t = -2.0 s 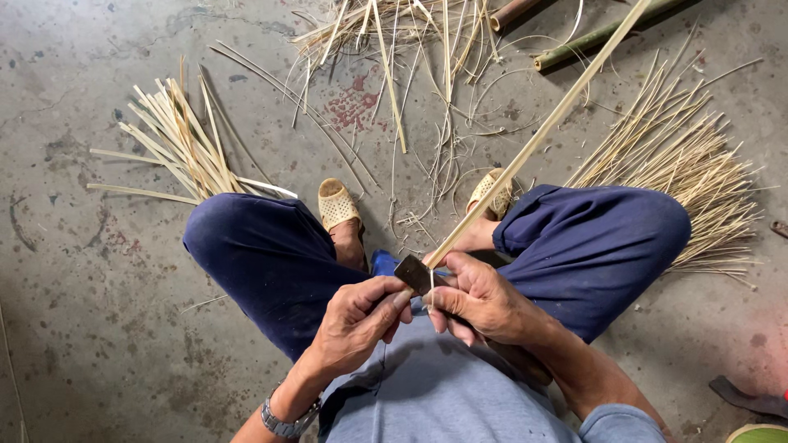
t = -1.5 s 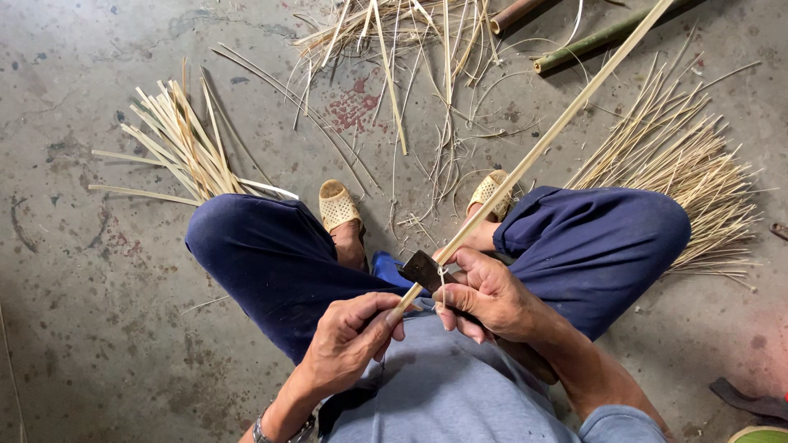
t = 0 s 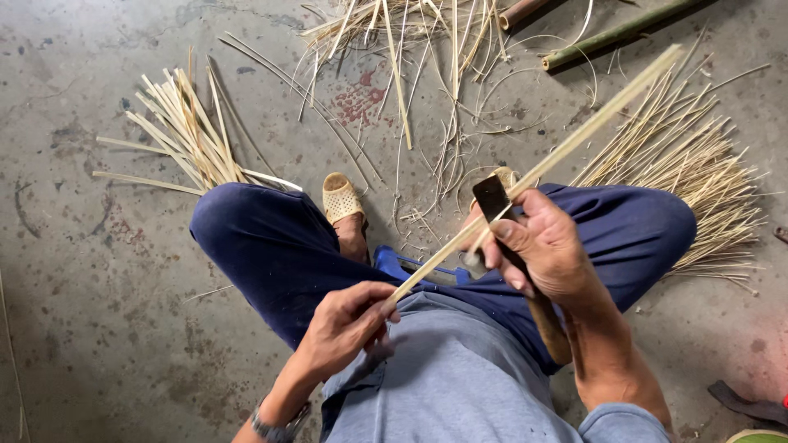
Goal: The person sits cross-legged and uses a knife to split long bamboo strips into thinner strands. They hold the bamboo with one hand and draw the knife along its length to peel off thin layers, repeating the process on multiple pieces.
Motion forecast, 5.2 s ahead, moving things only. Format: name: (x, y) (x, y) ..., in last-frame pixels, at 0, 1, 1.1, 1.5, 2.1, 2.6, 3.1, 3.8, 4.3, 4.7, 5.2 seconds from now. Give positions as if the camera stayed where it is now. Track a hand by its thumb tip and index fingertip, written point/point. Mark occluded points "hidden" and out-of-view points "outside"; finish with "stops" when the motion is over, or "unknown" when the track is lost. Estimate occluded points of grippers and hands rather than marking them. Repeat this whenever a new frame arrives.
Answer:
wooden-handled knife: (523, 271) (500, 299) (513, 292) (529, 281) (531, 273) (561, 244) (528, 236) (557, 234) (489, 251) (465, 233) (432, 175)
long pale bamboo strip: (517, 192) (504, 201) (501, 210) (483, 227) (450, 245) (419, 256) (445, 245) (235, 56) (332, 71) (317, 89) (319, 116)
left hand: (388, 304)/(399, 300) (391, 313)/(400, 311) (385, 319)/(396, 316) (376, 324)/(387, 321) (374, 324)/(381, 326) (359, 321)/(369, 322) (364, 321)/(370, 326) (341, 213)/(343, 195) (384, 144)/(386, 140) (388, 153)/(377, 134) (380, 193)/(379, 148)
right hand: (501, 221)/(487, 209) (464, 264)/(445, 250) (480, 250)/(463, 236) (499, 234)/(482, 228) (503, 224)/(488, 223) (564, 183)/(542, 177) (526, 182)/(525, 180) (561, 163)/(535, 164) (470, 205)/(467, 207) (439, 201)/(442, 209) (409, 153)/(418, 156)

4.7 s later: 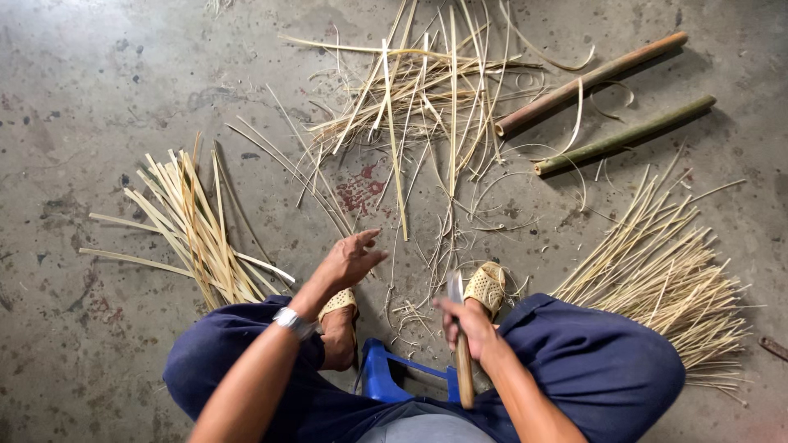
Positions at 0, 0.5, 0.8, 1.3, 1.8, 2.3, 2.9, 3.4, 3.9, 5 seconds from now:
wooden-handled knife: (461, 338) (427, 262) (423, 265) (428, 260) (443, 331) (448, 395) (456, 411) (523, 441) (569, 418) outside
long pale bamboo strip: (316, 170) (317, 191) stops
long flat bamboo strip: (393, 139) (393, 139) (393, 139) (406, 146) (432, 207) (391, 191) (386, 214) (340, 265) (383, 293) (497, 219)
left hand: (385, 254)/(375, 230) (374, 317)/(376, 268) (366, 324)/(374, 281) (374, 320)/(373, 277) (386, 305)/(372, 285) (396, 268)/(402, 263) (372, 262)/(385, 260) (192, 196)/(216, 182) (167, 197)/(181, 185) (405, 351)/(419, 347)
right hand: (434, 302)/(437, 309) (406, 238)/(414, 241) (393, 237)/(409, 235) (412, 235)/(413, 243) (426, 301)/(424, 297) (437, 358)/(425, 350) (426, 383)/(425, 373) outside/(495, 436) (543, 430)/(541, 418) (505, 433)/(483, 413)

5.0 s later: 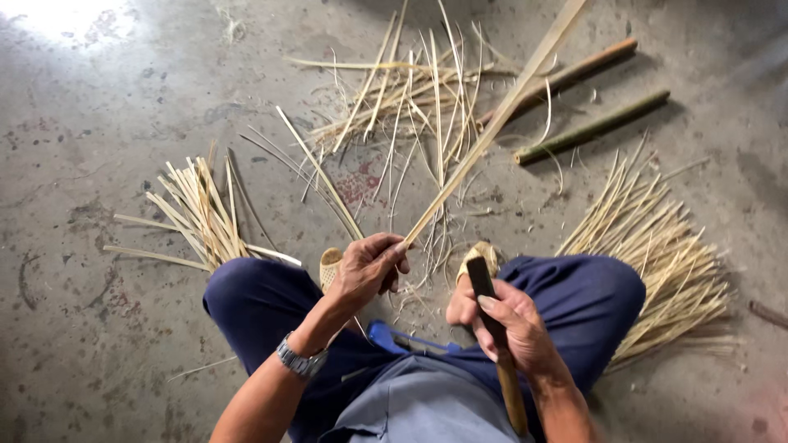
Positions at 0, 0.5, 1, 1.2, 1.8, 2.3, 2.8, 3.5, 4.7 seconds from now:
wooden-handled knife: (499, 345) (488, 370) (487, 355) (487, 358) (461, 366) (470, 362) (495, 358) (553, 324) (457, 328)
long flat bamboo strip: (474, 154) (555, 210) (527, 254) (522, 257) (505, 266) (500, 273) (483, 294) (478, 308) (457, 223)
left hand: (402, 246)/(414, 248) (417, 303)/(426, 308) (414, 327)/(415, 338) (411, 329)/(410, 339) (407, 340)/(404, 352) (398, 355)/(397, 363) (374, 373)/(378, 383) (338, 399)/(348, 389) (371, 315)/(383, 319)
right hand: (488, 299)/(471, 293) (459, 330)/(451, 281) (460, 318)/(446, 292) (460, 324)/(446, 296) (436, 346)/(422, 326) (450, 340)/(435, 310) (477, 324)/(462, 296) (537, 284)/(523, 263) (420, 296)/(403, 281)

